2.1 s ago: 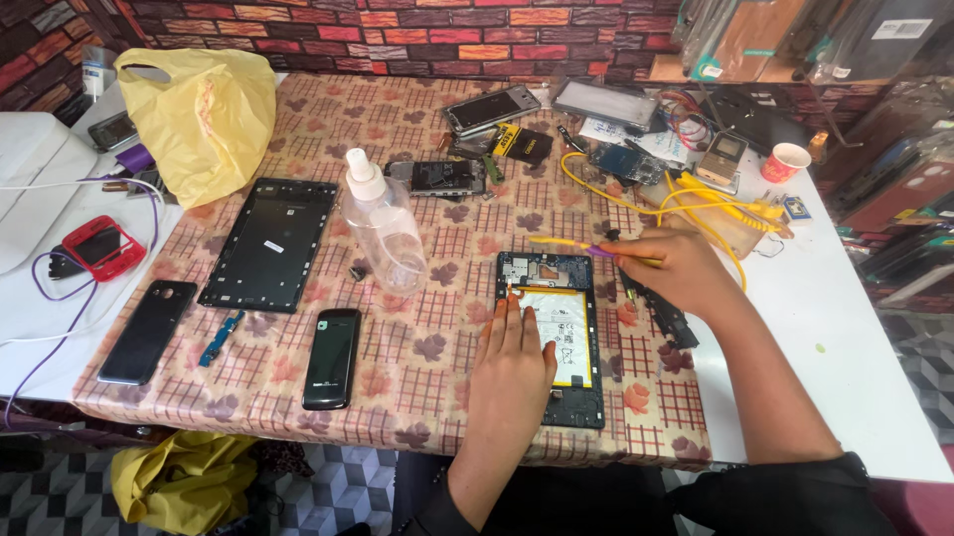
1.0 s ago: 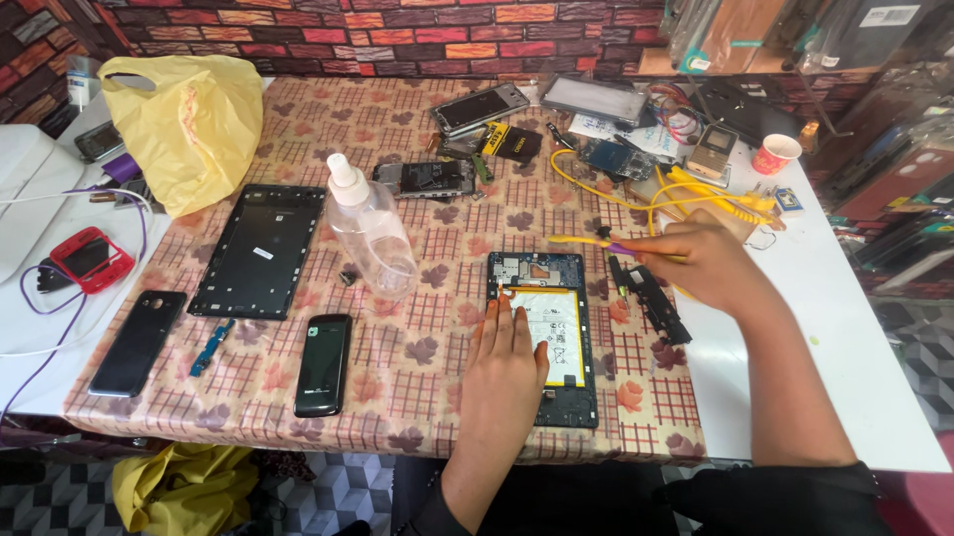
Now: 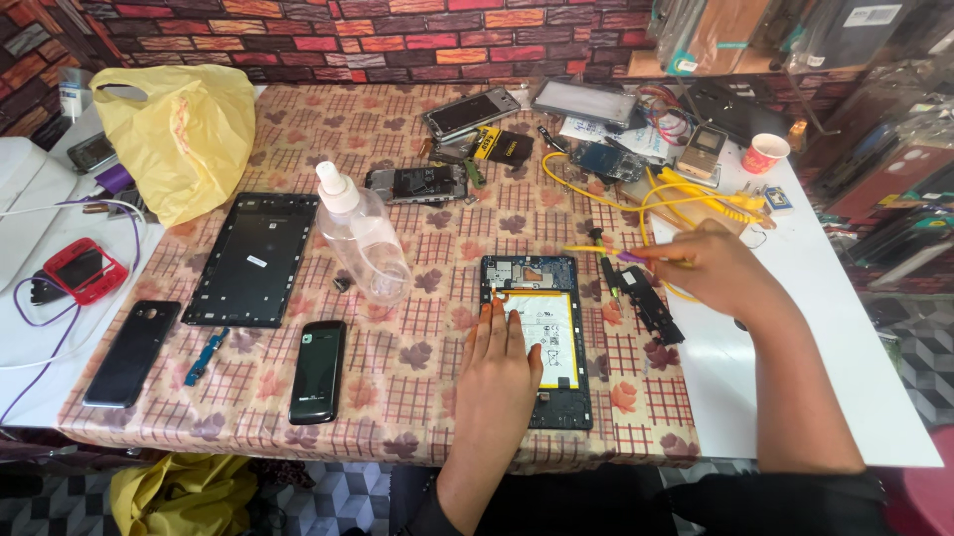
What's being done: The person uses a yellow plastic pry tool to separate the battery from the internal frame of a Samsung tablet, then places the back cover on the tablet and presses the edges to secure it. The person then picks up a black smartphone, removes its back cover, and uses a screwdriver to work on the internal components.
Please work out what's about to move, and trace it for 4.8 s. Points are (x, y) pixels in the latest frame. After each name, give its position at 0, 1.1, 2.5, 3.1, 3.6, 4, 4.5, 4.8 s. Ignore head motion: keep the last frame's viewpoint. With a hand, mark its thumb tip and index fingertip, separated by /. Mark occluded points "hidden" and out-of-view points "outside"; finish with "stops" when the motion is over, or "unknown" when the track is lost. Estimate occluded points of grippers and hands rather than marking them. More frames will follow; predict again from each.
yellow and purple toothbrush: (626, 256) (640, 312) (639, 333) (661, 320) (549, 286) (565, 271) (567, 268) (552, 283)
right hand: (660, 274)/(642, 257) (664, 339)/(655, 312) (667, 360)/(652, 333) (695, 351)/(681, 315) (585, 312)/(556, 278) (601, 299)/(573, 264) (599, 297)/(575, 263) (586, 311)/(556, 278)

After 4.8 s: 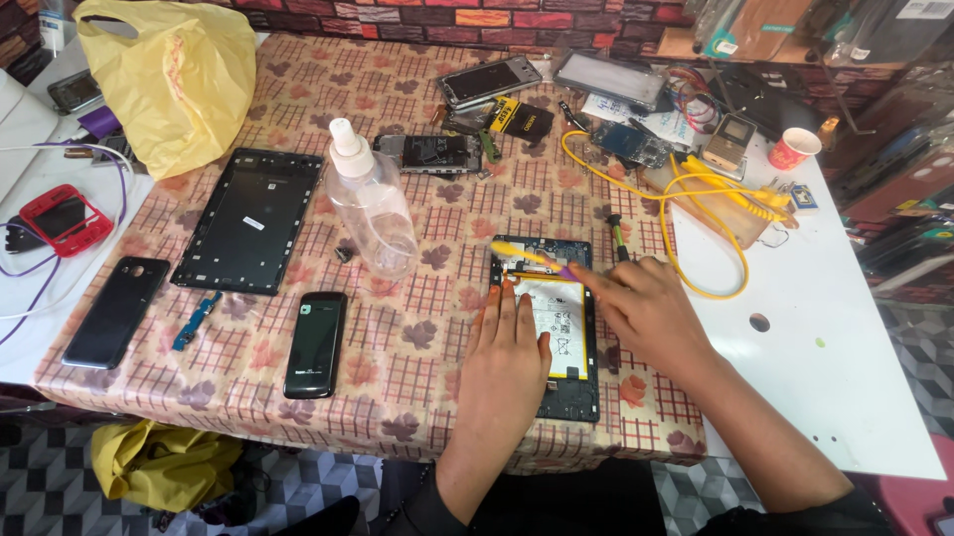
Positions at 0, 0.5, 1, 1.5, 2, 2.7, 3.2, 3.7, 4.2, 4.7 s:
yellow and purple toothbrush: (566, 271) (566, 277) (581, 273) (576, 277) (586, 278) (566, 288) (563, 271) (552, 276) (561, 278) (571, 258)
right hand: (600, 302)/(572, 266) (601, 311)/(576, 272) (616, 308)/(594, 261) (606, 327)/(585, 278) (619, 329)/(596, 282) (607, 337)/(573, 291) (603, 312)/(570, 270) (595, 309)/(557, 277) (602, 315)/(565, 277) (609, 298)/(577, 262)

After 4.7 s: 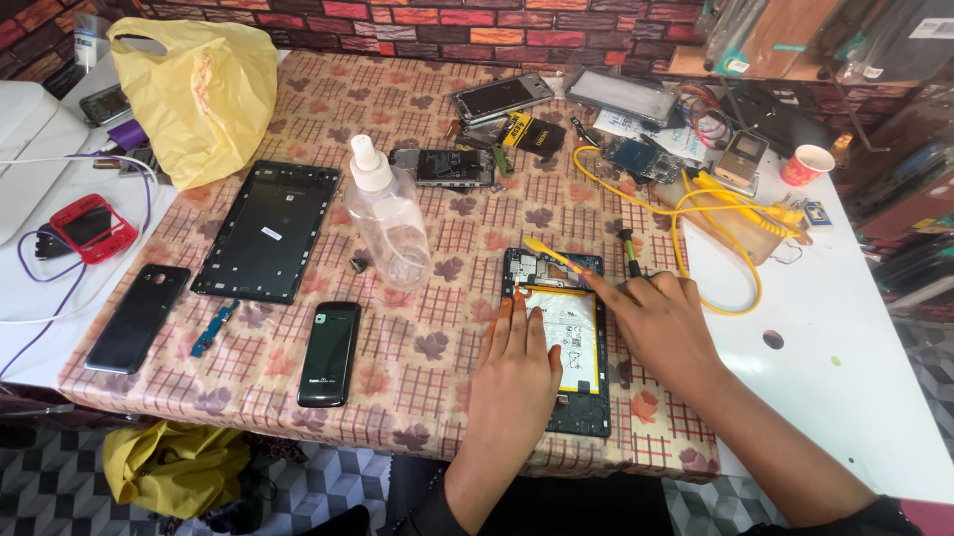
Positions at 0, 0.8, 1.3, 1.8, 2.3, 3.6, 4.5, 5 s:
yellow and purple toothbrush: (581, 271) (599, 280) (591, 294) (594, 310) (594, 301) (601, 286) (609, 286) (603, 291)
right hand: (619, 311)/(588, 275) (634, 319)/(605, 281) (635, 337)/(602, 296) (633, 347)/(602, 309) (632, 343)/(603, 304) (634, 328)/(610, 288) stops

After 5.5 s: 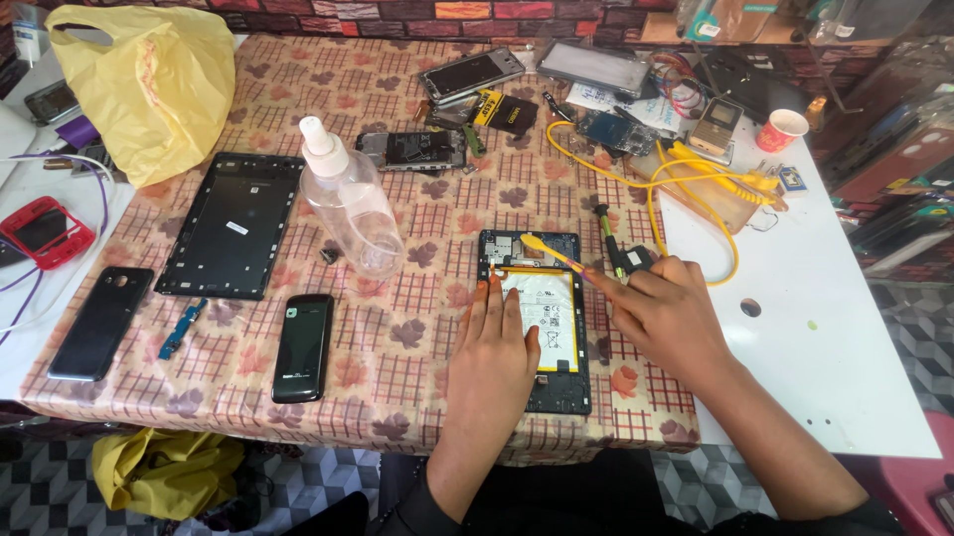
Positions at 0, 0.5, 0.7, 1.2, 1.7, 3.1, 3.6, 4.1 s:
yellow and purple toothbrush: (581, 270) (576, 256) (576, 264) (581, 274) (589, 276) (602, 279) stops
right hand: (614, 306)/(589, 272) (610, 294)/(585, 258) (606, 303)/(581, 270) (617, 318)/(588, 283) (624, 320)/(602, 282) (627, 320)/(608, 287) (634, 314)/(616, 277) (638, 318)/(616, 283)

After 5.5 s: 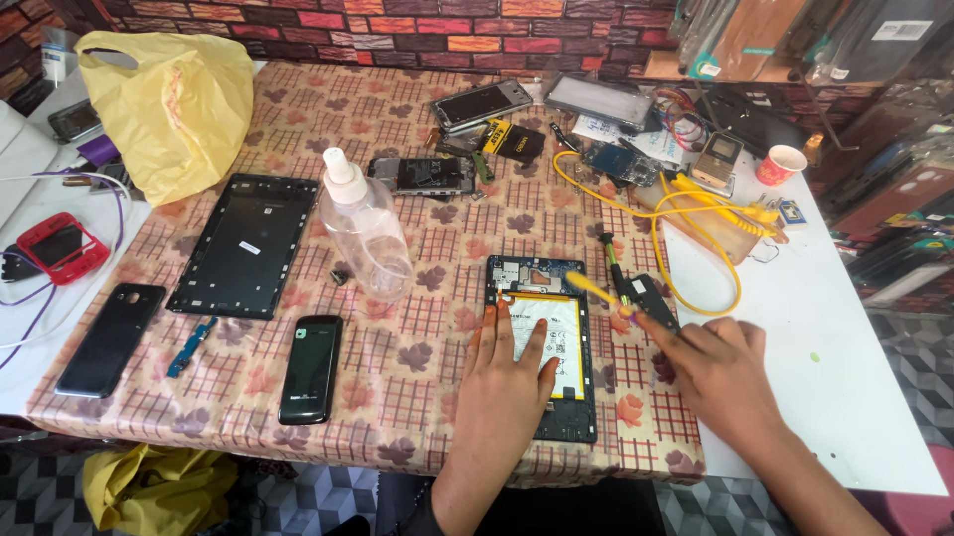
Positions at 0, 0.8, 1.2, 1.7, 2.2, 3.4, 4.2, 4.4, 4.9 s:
yellow and purple toothbrush: (632, 314) (624, 298) (626, 298) (606, 307) (572, 296) (544, 285) (553, 305) (550, 308) (566, 304)
right hand: (679, 364)/(643, 317) (669, 353)/(642, 305) (667, 349)/(639, 302) (645, 355)/(617, 313) (607, 324)/(585, 280) (580, 324)/(547, 285) (592, 341)/(558, 299) (588, 345)/(556, 309) (605, 336)/(572, 298)

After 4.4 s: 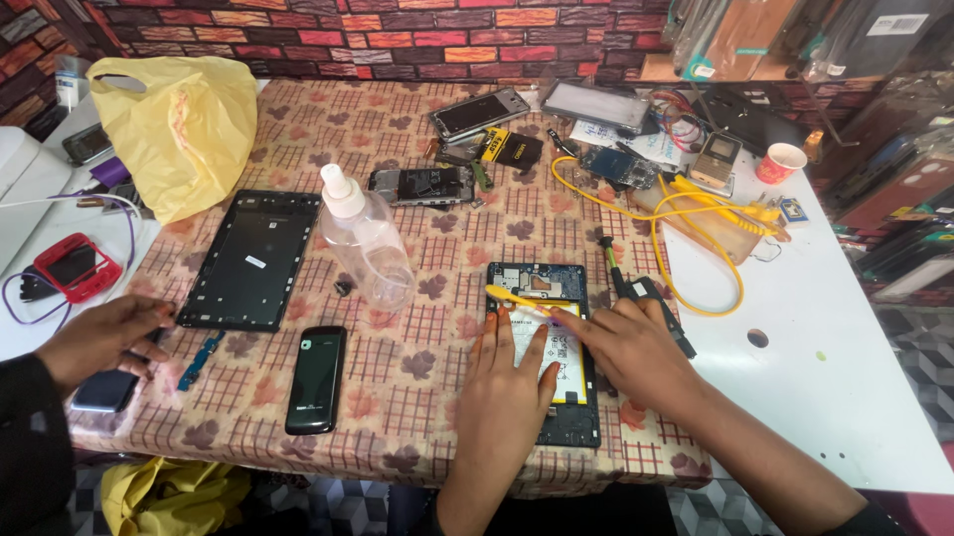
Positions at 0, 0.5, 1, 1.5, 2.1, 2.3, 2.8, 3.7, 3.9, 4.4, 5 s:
yellow and purple toothbrush: (552, 311) (567, 307) (586, 325) (620, 337) (638, 356) (640, 369) (640, 374) (649, 367) (657, 383) stops
black tablet back cover: (250, 259) (250, 259) (250, 259) (250, 259) (250, 259) (250, 259) (250, 259) (250, 259) (250, 259) (218, 479) (437, 421)
left hand: (555, 365)/(539, 324) (556, 368)/(539, 330) (554, 369)/(537, 333) (544, 363)/(533, 337) (553, 390)/(533, 350) (563, 430)/(542, 387) (577, 455)/(540, 381) (514, 516)/(496, 465) outside/(382, 485) outside/(259, 524) (414, 517)/(429, 476)
right hand: (591, 347)/(557, 312) (607, 337)/(573, 301) (622, 354)/(589, 311) (652, 370)/(628, 327) (663, 393)/(646, 351) (665, 401)/(650, 361) (665, 415)/(651, 372) (645, 392)/(661, 351) (581, 429)/(590, 383) (510, 493)/(508, 451) (591, 428)/(561, 406)

